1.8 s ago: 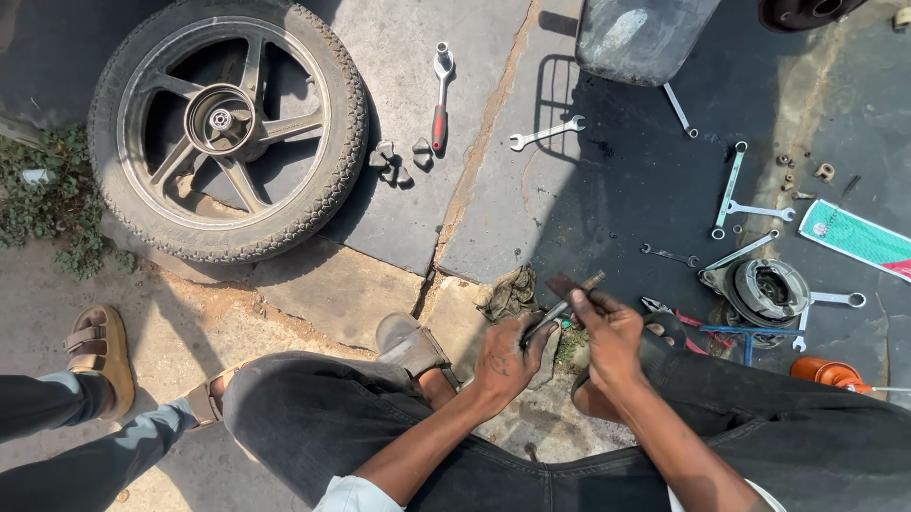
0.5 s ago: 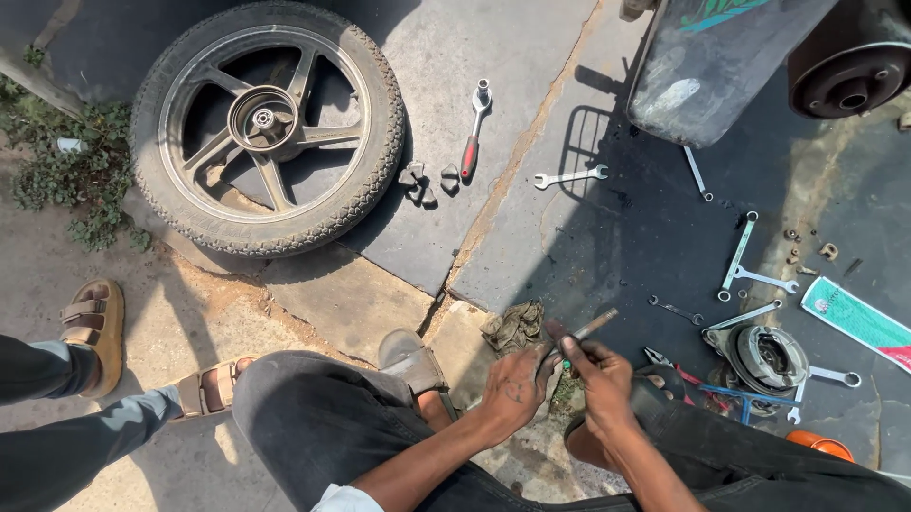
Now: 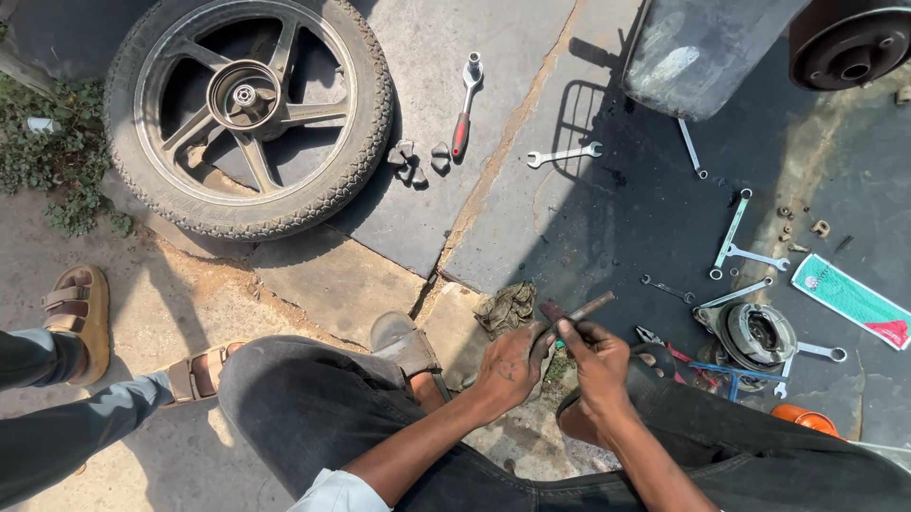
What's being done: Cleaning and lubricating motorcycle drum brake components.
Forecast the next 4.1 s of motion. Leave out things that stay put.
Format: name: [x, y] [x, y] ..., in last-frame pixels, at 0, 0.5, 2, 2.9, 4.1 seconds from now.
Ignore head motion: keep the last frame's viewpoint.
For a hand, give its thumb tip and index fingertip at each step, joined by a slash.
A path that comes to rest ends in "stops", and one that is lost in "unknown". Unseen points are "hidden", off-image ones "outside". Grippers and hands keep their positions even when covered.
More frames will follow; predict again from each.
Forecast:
small reddish-brown sandpaper piece: [554, 313] [568, 296] [552, 299] [572, 296] [566, 299]

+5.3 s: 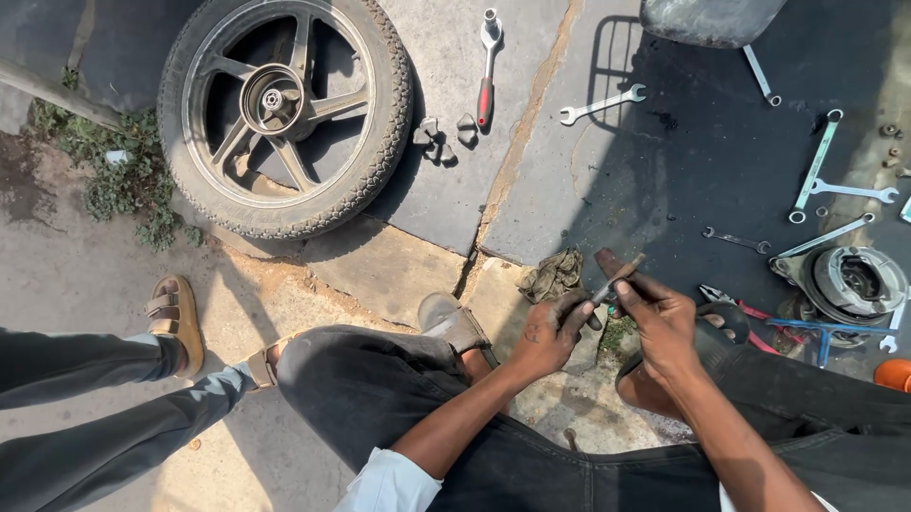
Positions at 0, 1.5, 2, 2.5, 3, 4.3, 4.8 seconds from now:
small reddish-brown sandpaper piece: [608, 263] [593, 281] [589, 287] [591, 281] [632, 256] [646, 253] [638, 252]
left hand: [593, 305]/[597, 301] [594, 310]/[595, 293] [586, 315]/[588, 299] [588, 309]/[589, 296] [590, 315]/[595, 293] [601, 312]/[596, 292] [593, 310]/[580, 290]
right hand: [621, 290]/[617, 275] [613, 283]/[610, 294] [611, 287]/[607, 299] [614, 278]/[613, 294] [645, 262]/[644, 282] [648, 266]/[641, 272] [644, 268]/[637, 276]

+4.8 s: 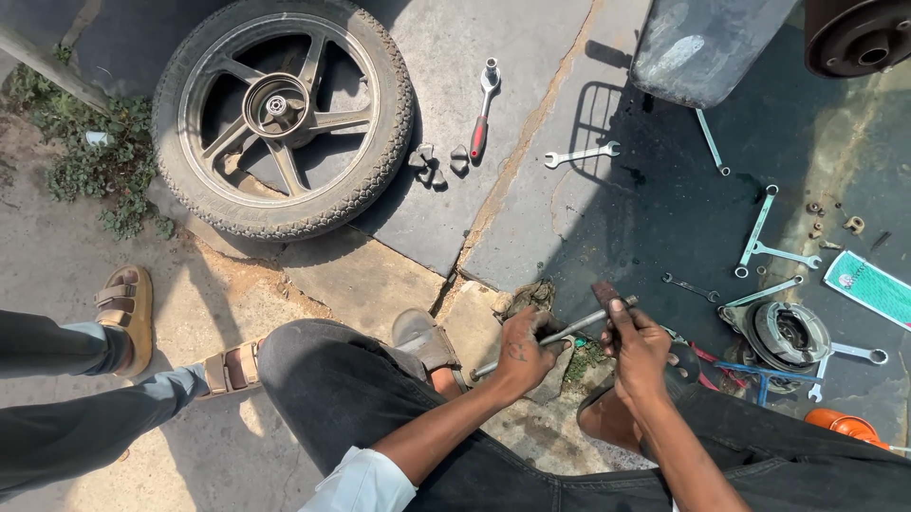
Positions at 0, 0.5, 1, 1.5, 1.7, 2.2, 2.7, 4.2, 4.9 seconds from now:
long metal axle rod: [557, 336] [550, 341] [532, 324] [509, 300] [539, 308] [582, 325] [589, 320] [648, 351] [640, 352]
small reddish-brown sandpaper piece: [605, 293] [576, 330] hidden hidden hidden [606, 311] [605, 286] [690, 310] [684, 299]
left hand: [563, 345]/[551, 326] [589, 349]/[576, 308] [564, 319]/[560, 307] [532, 297]/[529, 279] [566, 304]/[561, 289] [620, 319]/[612, 303] [596, 316]/[598, 307] [668, 355]/[664, 342] [652, 355]/[645, 367]
right hand: [610, 308]/[603, 315] [582, 331]/[573, 320] [881, 130]/outside outside outside [610, 323]/[611, 301] [615, 301]/[607, 290] [697, 327]/[683, 315] [692, 309]/[682, 299]

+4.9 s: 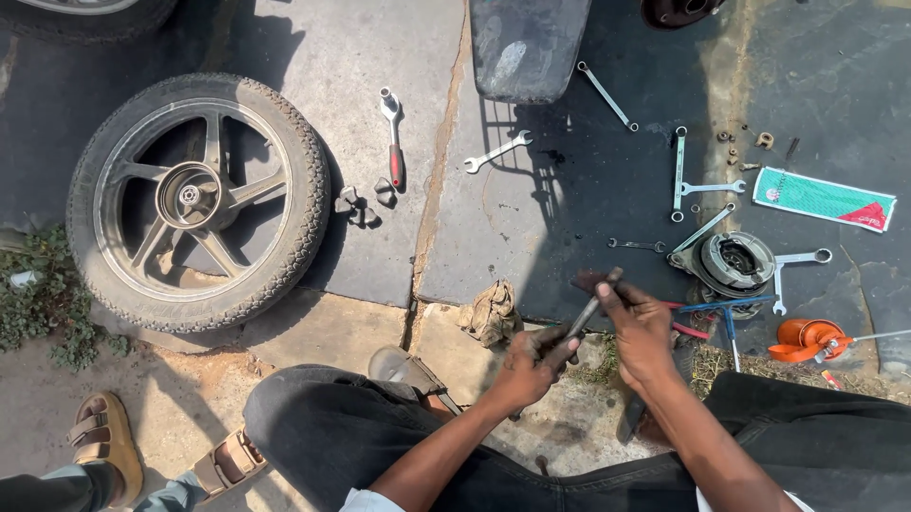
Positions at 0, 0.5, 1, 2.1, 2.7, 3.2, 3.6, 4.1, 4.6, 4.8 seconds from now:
long metal axle rod: [565, 341] [554, 333] [544, 335] [564, 320] [583, 309] [587, 310] [584, 304] [577, 313] [575, 312] [569, 306]
small reddish-brown sandpaper piece: [591, 280] [586, 275] [584, 273] [607, 265] [584, 281] [630, 257] [585, 278] [596, 268] [585, 274] [564, 284]
left hand: [576, 342]/[576, 354] [559, 339]/[561, 324] [554, 337]/[550, 318] [547, 344]/[550, 324] [568, 345]/[570, 343] [556, 348]/[552, 336] [561, 337]/[561, 357] [556, 349]/[542, 352] [556, 351]/[547, 349] [541, 349]/[538, 347]
right hand: [599, 289]/[590, 280] [586, 294]/[579, 292] [587, 294]/[585, 296] [611, 276]/[605, 285] [599, 284]/[591, 291] [641, 263]/[634, 272] [603, 279]/[593, 281] [601, 283]/[596, 291] [595, 278]/[595, 290] [567, 300]/[568, 309]

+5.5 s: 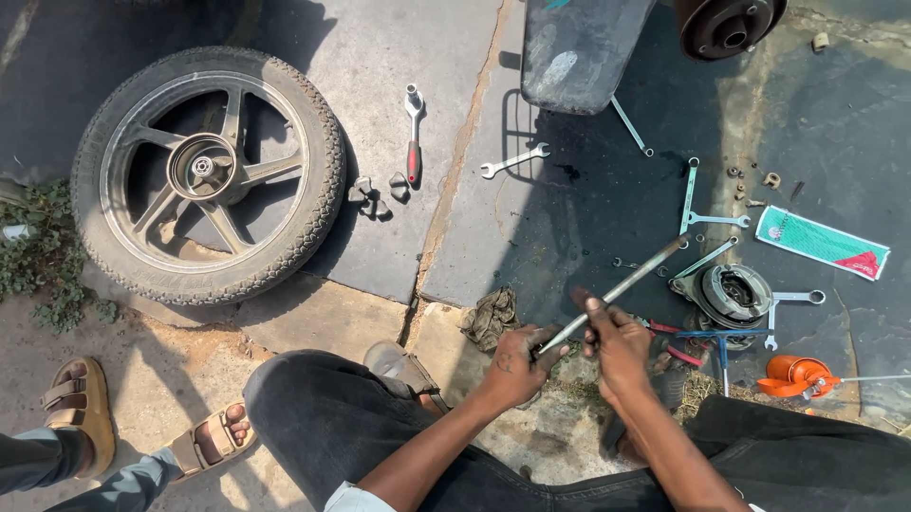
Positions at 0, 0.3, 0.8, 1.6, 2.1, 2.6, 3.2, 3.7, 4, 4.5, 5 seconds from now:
long metal axle rod: [608, 297] [618, 309] [634, 309] [634, 307] [605, 306] [622, 319] [621, 313] [598, 312] [592, 320] [588, 314] [582, 318]
small reddish-brown sandpaper piece: [582, 297] [620, 283] [670, 263] [696, 263] [590, 297] [647, 276] [635, 279] [599, 287] [630, 263] [575, 302] [613, 269]
left hand: [563, 350]/[557, 330] [569, 368]/[567, 349] [559, 344]/[575, 374] [533, 336]/[545, 358] [534, 318]/[570, 336] [575, 373]/[569, 361] [574, 362]/[577, 355] [561, 356]/[561, 344] [554, 358]/[553, 347] [543, 354]/[541, 340] [548, 356]/[540, 358]
right hand: [594, 305]/[587, 309] [630, 292]/[626, 301] [682, 271]/[677, 280] [707, 270]/[700, 281] [605, 303]/[594, 304] [651, 288]/[642, 288] [637, 292]/[629, 292] [618, 290]/[616, 305] [626, 279]/[620, 290] [603, 297]/[600, 308] [614, 282]/[613, 297]

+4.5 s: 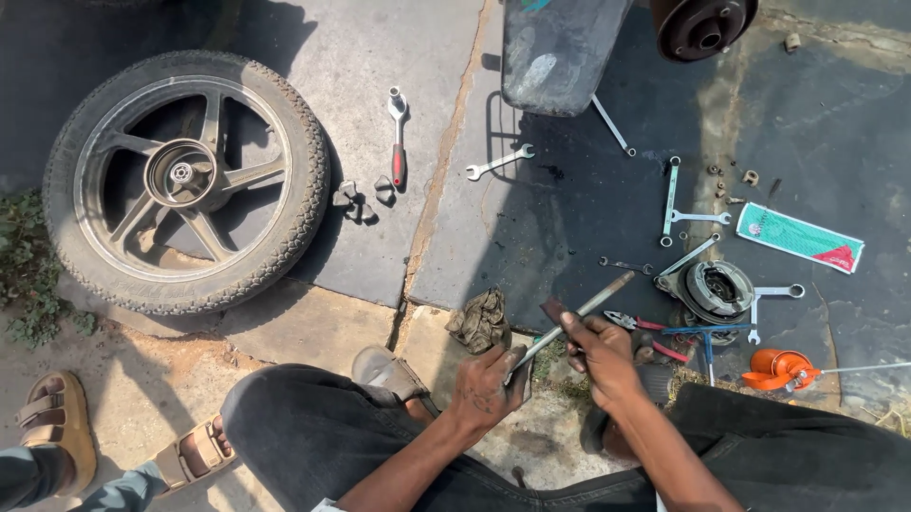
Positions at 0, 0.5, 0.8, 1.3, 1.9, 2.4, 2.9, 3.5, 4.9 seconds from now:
long metal axle rod: [568, 321] [563, 325] [552, 333] [552, 341] [550, 328] [548, 327] [585, 311] [641, 315] [486, 320]
small reddish-brown sandpaper piece: [555, 310] [591, 276] [564, 309] [588, 296] [577, 283] [565, 290] [584, 288] [532, 330] [500, 381]
left hand: [525, 363]/[523, 349] [530, 365]/[522, 367] [530, 360]/[521, 336] [529, 358]/[514, 372] [532, 358]/[520, 334] [530, 359]/[522, 349] [526, 341]/[532, 350] [503, 318]/[526, 301] [462, 265]/[486, 290]
right hand: [583, 304]/[580, 315] [593, 289]/[592, 304] [569, 316]/[569, 326] [583, 309]/[583, 318] [579, 301]/[578, 312] [560, 313]/[557, 324] [585, 298]/[580, 306] [534, 343]/[535, 341] [505, 383]/[510, 376]

